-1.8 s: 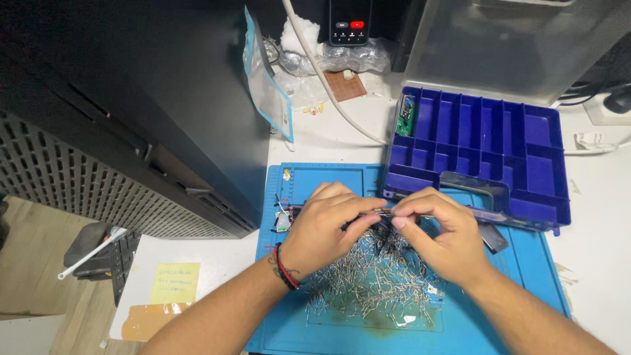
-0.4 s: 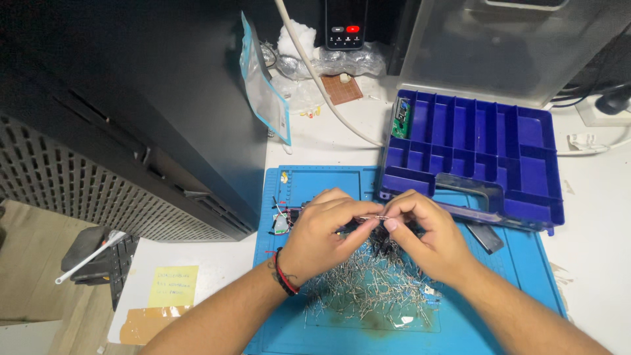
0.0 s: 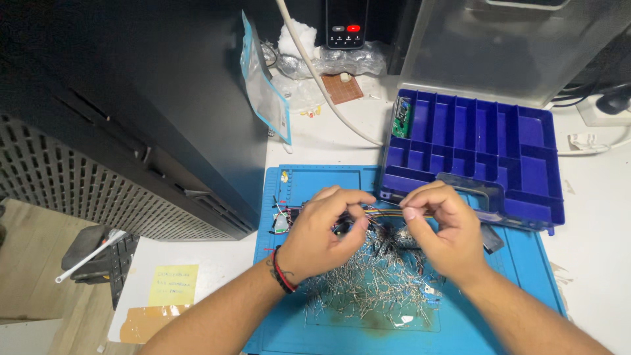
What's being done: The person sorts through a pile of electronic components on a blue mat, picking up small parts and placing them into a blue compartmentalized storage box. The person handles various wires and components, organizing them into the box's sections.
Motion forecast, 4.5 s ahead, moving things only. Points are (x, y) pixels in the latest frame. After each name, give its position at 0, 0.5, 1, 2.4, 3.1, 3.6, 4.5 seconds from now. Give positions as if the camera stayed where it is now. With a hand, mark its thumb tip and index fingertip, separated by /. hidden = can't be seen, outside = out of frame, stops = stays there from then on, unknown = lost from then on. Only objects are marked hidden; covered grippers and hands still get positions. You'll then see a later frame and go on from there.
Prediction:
thin silver-leaded component: (394, 207) (385, 223) (385, 231) (385, 217) (382, 228) (521, 144) (530, 138)
left hand: (366, 220)/(375, 202) (379, 223)/(386, 215) (382, 230)/(389, 226) (374, 222)/(377, 222) (377, 228)/(377, 228) (375, 220)/(380, 217) (339, 216)/(373, 217)
right hand: (408, 210)/(411, 208) (389, 226)/(389, 226) (392, 227)/(391, 231) (401, 218)/(402, 210) (387, 226)/(384, 228) (522, 144)/(530, 137) (535, 140)/(535, 141)

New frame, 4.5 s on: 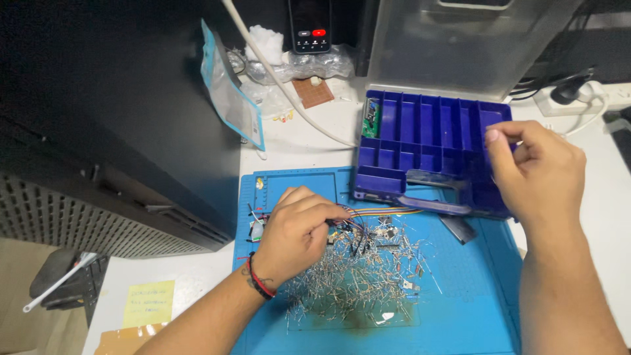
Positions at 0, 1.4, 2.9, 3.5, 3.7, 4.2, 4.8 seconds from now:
thin silver-leaded component: (488, 132) (484, 178) stops
small dark component with wire leads: hidden (349, 261) (357, 234) stops
left hand: (313, 219)/(346, 218) (318, 216)/(340, 223) (352, 232)/(357, 227) stops
right hand: (494, 133)/(494, 134) (357, 264)/(355, 266) (361, 234)/(363, 234) (362, 236)/(361, 234) (366, 224)/(364, 229) stops

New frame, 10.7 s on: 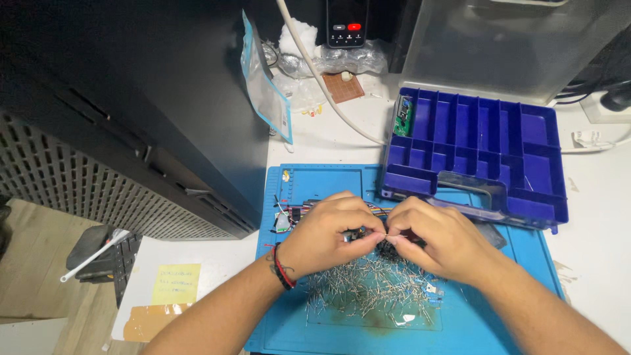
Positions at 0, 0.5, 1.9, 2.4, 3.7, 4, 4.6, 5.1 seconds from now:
small dark component with wire leads: (386, 236) (386, 232) (401, 219) (382, 235) hidden hidden hidden hidden
small white rectangular block: hidden hidden hidden hidden hidden (339, 243) (358, 228) (384, 220)
left hand: (380, 234)/(383, 232) (381, 232)/(383, 229) (374, 223)/(376, 224) (380, 233)/(383, 224) (364, 206)/(370, 197) (357, 217)/(341, 219) (358, 223)/(346, 225) (371, 214)/(379, 206)
right hand: (391, 236)/(396, 235) (393, 231)/(388, 230) (411, 214)/(407, 217) (386, 241)/(386, 197) (512, 136)/(554, 140) (440, 186)/(451, 169) (408, 215)/(409, 204) (396, 223)/(390, 226)

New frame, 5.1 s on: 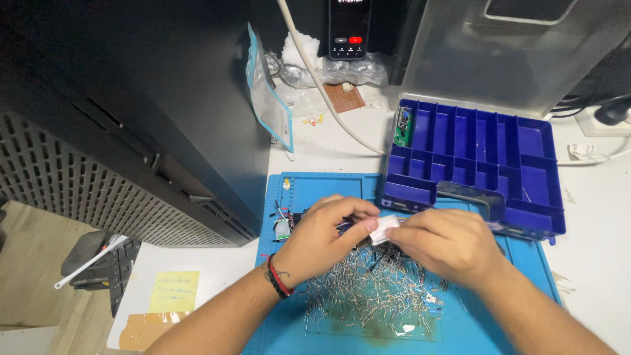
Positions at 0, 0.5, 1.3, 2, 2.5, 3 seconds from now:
small white rectangular block: (385, 229) (401, 189) stops
left hand: (372, 222)/(380, 214) (364, 212)/(368, 206) (343, 228)/(330, 222) (342, 244)/(333, 247) (340, 244)/(333, 242) (351, 242)/(336, 240)
right hand: (397, 231)/(390, 235) (419, 196)/(416, 193) (406, 222)/(400, 195) (365, 278)/(351, 253) (364, 271)/(372, 254) (370, 257)/(375, 247)

